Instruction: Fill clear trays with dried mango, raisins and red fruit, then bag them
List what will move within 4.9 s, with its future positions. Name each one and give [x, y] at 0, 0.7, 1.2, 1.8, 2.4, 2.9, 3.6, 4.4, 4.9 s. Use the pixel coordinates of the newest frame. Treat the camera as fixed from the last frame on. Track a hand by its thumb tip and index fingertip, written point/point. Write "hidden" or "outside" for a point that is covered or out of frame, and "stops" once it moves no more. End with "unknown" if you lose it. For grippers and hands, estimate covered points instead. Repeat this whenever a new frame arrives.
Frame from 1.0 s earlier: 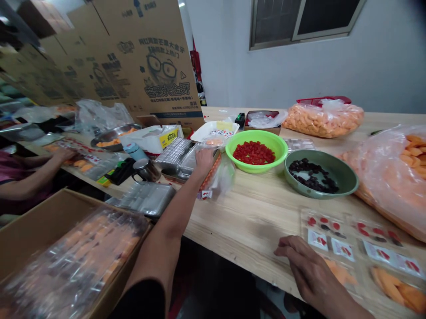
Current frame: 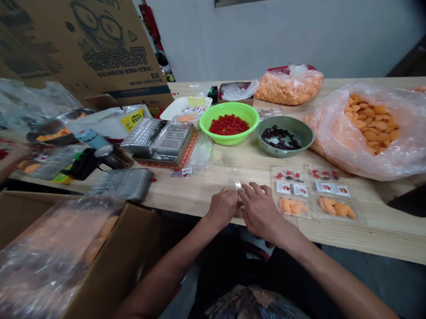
clear tray filled with dried fruit: [292, 192] [292, 192] [292, 192] [268, 188] [283, 207] [269, 223] [269, 215] [247, 199] [244, 187]
clear plastic bag: [234, 182] [245, 193] [247, 169] [236, 180] [210, 165] [234, 177] [244, 188] [243, 188] [244, 184]
left hand: [237, 199]/[235, 203] [230, 199]/[238, 197] [229, 192]/[247, 182] [250, 207]/[264, 197] [220, 187]/[231, 170] [228, 199]/[245, 184] [231, 200]/[251, 186] [256, 237]/[255, 208] [239, 209]/[246, 195]
right hand: [247, 206]/[240, 194] [268, 196]/[260, 191] [271, 196]/[267, 185] [284, 184]/[285, 182] [283, 194]/[278, 186] [274, 207]/[261, 199] [272, 201]/[260, 193] [256, 191]/[253, 184] [255, 221]/[241, 221]

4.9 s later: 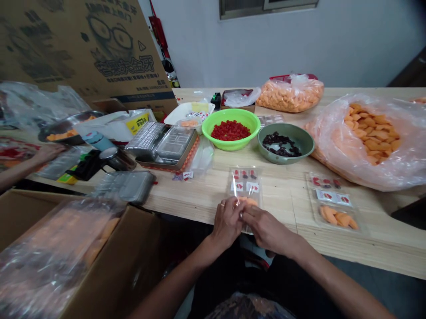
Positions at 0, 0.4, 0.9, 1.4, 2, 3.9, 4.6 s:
clear tray filled with dried fruit: [244, 193] [255, 200] [198, 103] [195, 115] [190, 121] stops
clear tray filled with dried fruit: [333, 200] [333, 200] [333, 200] [324, 197] [273, 187] [261, 187] [261, 187]
clear plastic bag: [244, 190] [255, 198] [197, 104] [194, 115] [190, 121] stops
left hand: [238, 215]/[246, 201] [242, 208]/[259, 196] [196, 93]/[198, 97] [198, 115]/[197, 111] [278, 199]/[271, 185] [217, 183]/[219, 185] [207, 190]/[214, 195]
right hand: [254, 228]/[240, 227] [261, 221]/[237, 222] [308, 201]/[296, 190] [343, 199]/[349, 192] [289, 193]/[286, 184] [221, 187]/[219, 183] [234, 179]/[231, 175]

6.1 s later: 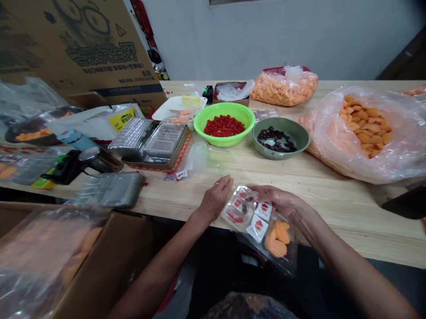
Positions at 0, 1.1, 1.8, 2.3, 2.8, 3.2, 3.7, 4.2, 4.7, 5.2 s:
clear tray filled with dried fruit: [261, 226] [263, 229] [258, 218] [248, 208] [256, 227] [252, 215] [243, 208] [241, 210] [235, 205] [232, 198]
clear plastic bag: [225, 175] [228, 174] [230, 176] [225, 174] [227, 175] [227, 175] [231, 184] [228, 183] [226, 184] [223, 177]
left hand: [227, 191]/[235, 181] [217, 192]/[230, 174] [217, 197]/[235, 183] [217, 196]/[232, 181] [212, 189]/[226, 172] [212, 196]/[231, 183] [220, 209]/[241, 192] [243, 242]/[241, 205] [236, 241]/[236, 211] [235, 229]/[232, 206]
right hand: [254, 203]/[241, 192] [257, 201]/[251, 185] [255, 197]/[248, 178] [248, 189]/[244, 176] [251, 197]/[247, 178] [250, 193]/[241, 178] [245, 184]/[244, 179] [235, 204]/[225, 187] [234, 195]/[229, 183] [225, 190]/[222, 185]

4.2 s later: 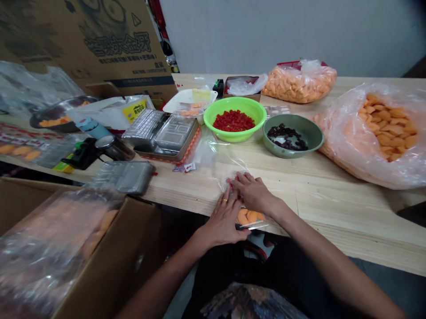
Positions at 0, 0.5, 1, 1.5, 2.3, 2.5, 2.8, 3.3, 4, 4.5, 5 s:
clear tray filled with dried fruit: [246, 205] [240, 200] [237, 193] [239, 185] [250, 174] [254, 174] [254, 175] [261, 176] [262, 187] [204, 87] [193, 99]
clear plastic bag: [236, 177] [233, 178] [230, 171] [236, 176] [250, 174] [254, 174] [254, 175] [261, 176] [262, 187] [204, 87] [193, 99]
left hand: [247, 235]/[247, 199] [240, 234]/[242, 205] [240, 222]/[238, 200] [239, 213]/[235, 195] [234, 194]/[236, 179] [239, 195]/[242, 186] [247, 195]/[234, 183] [259, 189]/[251, 194] [273, 245]/[278, 204] [198, 75]/[202, 72] [187, 80]/[190, 81]
right hand: [241, 198]/[232, 181] [240, 190]/[236, 178] [232, 184]/[228, 179] [243, 202]/[239, 201] [247, 206]/[238, 202] [256, 213]/[239, 202] [262, 216]/[247, 208] [270, 186]/[266, 186] [285, 212]/[275, 212] [248, 113]/[239, 112] [211, 124]/[204, 124]

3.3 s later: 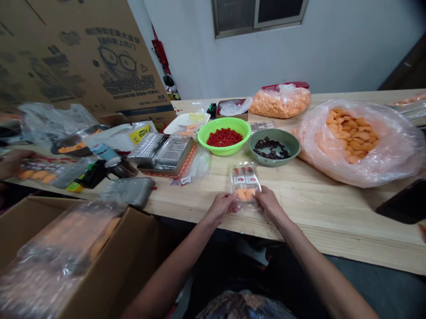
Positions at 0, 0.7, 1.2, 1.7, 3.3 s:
clear tray filled with dried fruit: [245, 183] [236, 190] [192, 117] [189, 123] hidden
clear plastic bag: [245, 183] [236, 190] [192, 117] [189, 123] hidden
left hand: [242, 194]/[237, 200] [248, 238]/[248, 202] [187, 109]/[190, 106] [183, 109]/[186, 109] unknown
right hand: [254, 192]/[251, 192] [250, 207]/[249, 211] [220, 134]/[218, 133] [202, 142]/[197, 143] [185, 113]/[185, 113]

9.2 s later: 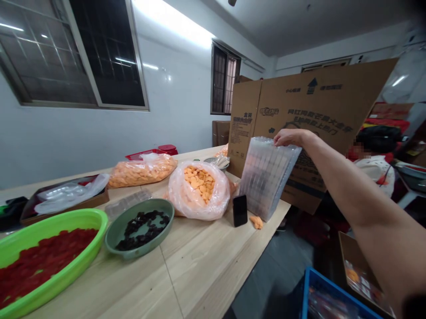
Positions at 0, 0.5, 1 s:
small stack of empty clear trays: [274, 144] [281, 130] [133, 310]
right hand: [276, 146]/[277, 148] [279, 120]/[283, 125] [157, 274]/[155, 283]

